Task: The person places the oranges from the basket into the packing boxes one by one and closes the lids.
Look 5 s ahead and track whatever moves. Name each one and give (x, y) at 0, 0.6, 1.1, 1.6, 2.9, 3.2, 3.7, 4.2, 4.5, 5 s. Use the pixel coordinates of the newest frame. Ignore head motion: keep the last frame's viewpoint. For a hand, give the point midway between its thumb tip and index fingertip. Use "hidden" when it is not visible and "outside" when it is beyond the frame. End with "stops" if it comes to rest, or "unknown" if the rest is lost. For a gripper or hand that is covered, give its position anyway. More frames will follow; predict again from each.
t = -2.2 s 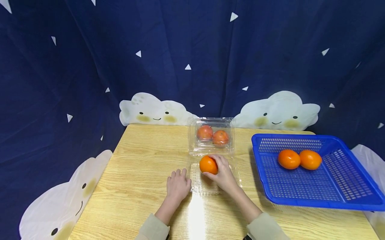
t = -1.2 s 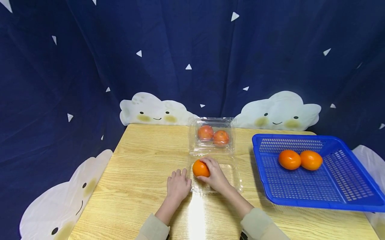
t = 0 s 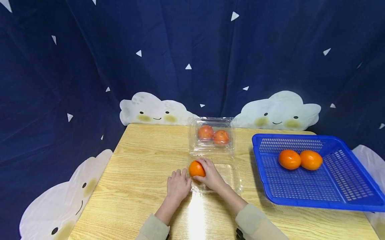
right hand: (196, 169) (197, 164) (198, 162) (199, 161) (219, 154) (229, 151) (245, 148) (258, 148) (265, 149) (274, 152)

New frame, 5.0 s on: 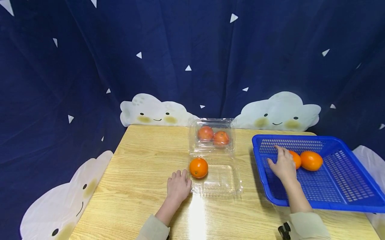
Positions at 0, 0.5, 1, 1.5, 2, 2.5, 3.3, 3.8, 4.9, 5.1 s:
orange: (293, 159) (293, 159) (288, 159) (288, 158) (288, 159) (287, 161) (289, 158) (288, 153) (271, 146) (263, 148)
right hand: (274, 153) (282, 156) (287, 158) (285, 158) (285, 159) (287, 161) (289, 158) (290, 152) (272, 146) (265, 148)

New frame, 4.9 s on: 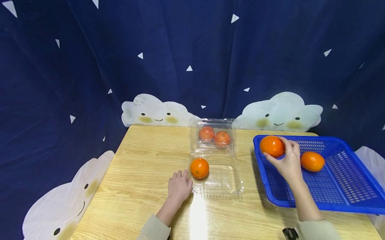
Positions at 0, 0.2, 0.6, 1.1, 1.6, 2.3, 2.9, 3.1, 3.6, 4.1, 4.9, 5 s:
orange: (272, 147) (264, 149) (257, 151) (245, 155) (237, 161) (227, 170) (221, 175) (220, 176) (216, 180) (214, 180) stops
right hand: (274, 146) (266, 149) (258, 152) (247, 156) (238, 162) (227, 170) (221, 175) (219, 177) (216, 180) stops

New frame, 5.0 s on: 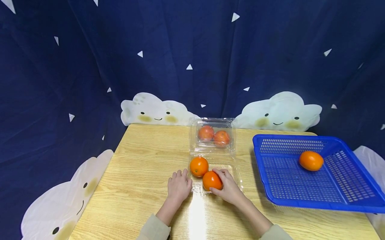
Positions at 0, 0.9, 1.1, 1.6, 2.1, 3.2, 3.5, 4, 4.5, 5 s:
right hand: (213, 179) (213, 179) (213, 178) (215, 178) (226, 167) (262, 153) (270, 152) (283, 153) (294, 154) (303, 155)

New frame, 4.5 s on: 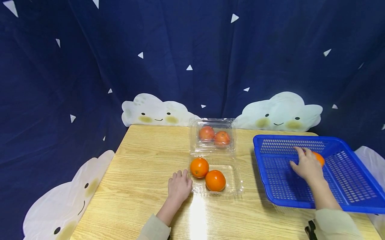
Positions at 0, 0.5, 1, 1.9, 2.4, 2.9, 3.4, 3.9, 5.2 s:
orange: (316, 160) (316, 160) (309, 159) (309, 159) (309, 159) (308, 159) (307, 160) (304, 161) (299, 156)
right hand: (295, 155) (303, 155) (308, 157) (309, 159) (310, 159) (310, 159) (309, 160) (306, 160) (301, 155)

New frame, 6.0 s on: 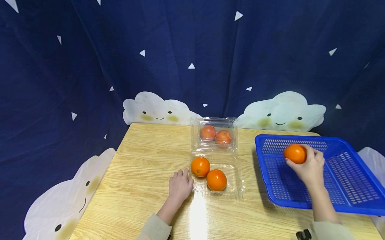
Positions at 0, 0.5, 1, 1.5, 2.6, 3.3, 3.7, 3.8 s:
orange: (295, 154) (291, 152) (284, 150) (274, 149) (253, 150) (245, 154) (241, 156) (239, 157)
right hand: (297, 153) (292, 151) (285, 150) (275, 149) (253, 151) (245, 154) (241, 157) (239, 158)

